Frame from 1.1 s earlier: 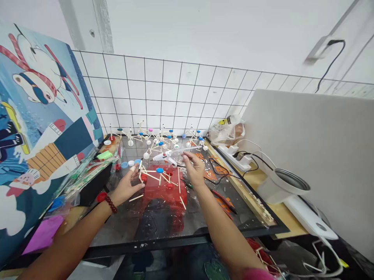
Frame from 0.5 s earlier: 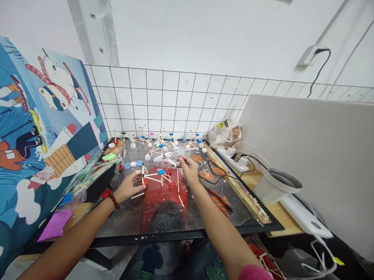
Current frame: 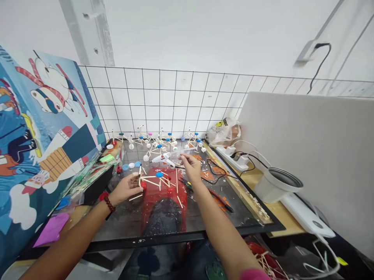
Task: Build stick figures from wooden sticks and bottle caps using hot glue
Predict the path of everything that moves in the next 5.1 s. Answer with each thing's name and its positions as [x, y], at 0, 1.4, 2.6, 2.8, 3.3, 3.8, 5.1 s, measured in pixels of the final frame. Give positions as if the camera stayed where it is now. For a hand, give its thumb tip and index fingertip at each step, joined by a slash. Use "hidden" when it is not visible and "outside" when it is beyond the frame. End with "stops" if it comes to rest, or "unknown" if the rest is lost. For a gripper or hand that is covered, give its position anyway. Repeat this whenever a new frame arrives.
stick figure with bottle caps: [153, 179] [149, 178] [132, 139] [134, 139] [138, 143] [137, 146] [138, 148]
left hand: [144, 189]/[144, 175] [142, 188]/[143, 172] [126, 141]/[121, 132] [130, 142]/[126, 134] [135, 148]/[132, 139] [134, 152]/[131, 142] [130, 193]/[137, 182]
right hand: [182, 157]/[179, 155] [163, 182]/[164, 183] [142, 143]/[141, 143] [145, 142]/[144, 142] [149, 146]/[149, 145] [155, 135]/[154, 135] unknown

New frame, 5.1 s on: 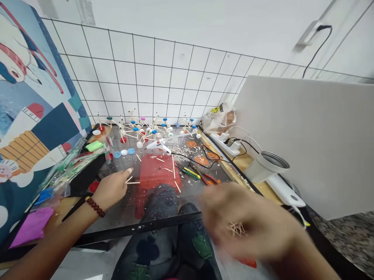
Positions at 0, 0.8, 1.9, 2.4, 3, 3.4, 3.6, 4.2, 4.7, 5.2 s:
small bunch of short wooden sticks: hidden hidden [131, 158] [138, 162] [130, 159] [135, 162] [137, 163] [139, 165] [141, 166] [145, 174]
short wooden stick: [133, 183] [133, 183] [133, 183] [133, 183] [137, 179] [145, 160] [140, 161] hidden hidden hidden
left hand: [124, 182]/[131, 170] [129, 168]/[135, 159] [135, 162]/[132, 155] [140, 164]/[137, 157] [135, 156]/[128, 151] [139, 160]/[132, 154] [141, 162]/[135, 155] [142, 164]/[137, 157] [144, 167]/[139, 158] [148, 172]/[145, 162]

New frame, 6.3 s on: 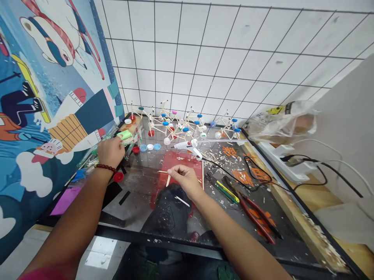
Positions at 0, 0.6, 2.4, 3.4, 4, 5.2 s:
light blue bottle cap: [157, 146] [157, 146] [157, 146] [157, 146] [157, 146] [180, 173]
white bottle cap: [150, 147] [150, 147] [143, 168] [140, 167] [158, 159] hidden
small bunch of short wooden sticks: [168, 180] [166, 179] [177, 186] [177, 189] [183, 187] [183, 187]
left hand: [122, 144]/[123, 139] [125, 146]/[127, 146] [138, 169]/[147, 170] [141, 169]/[147, 156] [152, 160]/[153, 148] [168, 180]/[172, 157]
right hand: [167, 171]/[171, 175] [167, 171]/[171, 175] [168, 171]/[170, 175] [166, 175]/[167, 176] [172, 168]/[168, 169] [185, 160]/[182, 166]

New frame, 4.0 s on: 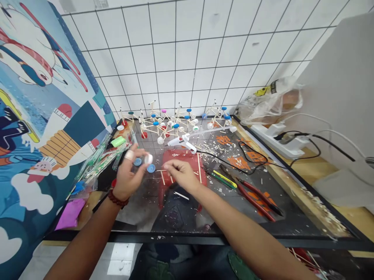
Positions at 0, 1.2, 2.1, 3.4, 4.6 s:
light blue bottle cap: [151, 168] [172, 169] [178, 165] [148, 178] [139, 176]
white bottle cap: [148, 159] hidden hidden [135, 170] [135, 170]
left hand: [144, 162]/[143, 150] [165, 178]/[165, 156] [155, 167]/[155, 153] [185, 229]/[188, 230] [163, 180]/[171, 172]
right hand: [164, 166]/[162, 168] [175, 156]/[174, 162] [257, 128]/[264, 117] [151, 183]/[149, 176] [185, 183]/[185, 182]

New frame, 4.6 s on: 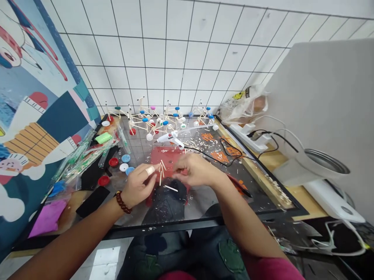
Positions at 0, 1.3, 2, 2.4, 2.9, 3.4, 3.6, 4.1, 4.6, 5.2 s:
small bunch of short wooden sticks: [161, 171] [156, 163] [144, 161] [155, 167] [155, 168] [151, 165] [149, 164] [157, 171] [150, 166] [152, 167]
left hand: [155, 174]/[162, 166] [156, 169]/[157, 171] [148, 164]/[149, 162] [158, 169]/[158, 171] [160, 172]/[158, 172] [154, 167]/[153, 166] [154, 165]/[153, 166] [161, 172]/[161, 172] [155, 167]/[155, 165] [156, 166]/[157, 166]
right hand: [175, 176]/[175, 175] [169, 159]/[165, 159] [167, 169]/[168, 171] [155, 168]/[157, 170] [158, 166]/[161, 166] [165, 163]/[167, 167] [165, 162]/[168, 167] [157, 164]/[157, 168] [169, 166]/[170, 168] [154, 168]/[155, 172]

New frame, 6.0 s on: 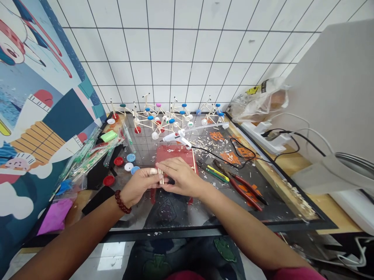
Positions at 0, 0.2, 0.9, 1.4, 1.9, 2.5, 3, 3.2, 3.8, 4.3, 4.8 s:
small bunch of short wooden sticks: [161, 177] [160, 178] [148, 165] [159, 174] [159, 177] [150, 165] [155, 171] [155, 171] [158, 176] [160, 178] [157, 175]
short wooden stick: [178, 191] [178, 191] [178, 191] [178, 191] [178, 191] [179, 192] [165, 172] [160, 172] hidden hidden hidden
short wooden stick: hidden hidden [166, 170] [162, 177] [164, 183] [167, 192] stops
left hand: [167, 176]/[167, 177] [167, 177]/[167, 179] [155, 163]/[155, 163] [165, 174]/[166, 175] [167, 180]/[166, 178] [158, 166]/[157, 165] [162, 171]/[163, 169] [162, 171]/[162, 169] [164, 175]/[165, 175] [166, 180]/[167, 179] [163, 173]/[165, 172]
right hand: [162, 184]/[154, 167] [161, 184]/[154, 167] [170, 169]/[167, 172] [167, 172]/[162, 162] [166, 173]/[160, 160] [175, 194]/[178, 187] [163, 176]/[165, 177] [159, 174]/[162, 176] [157, 192]/[154, 160] [158, 189]/[152, 165] [156, 190]/[153, 164]

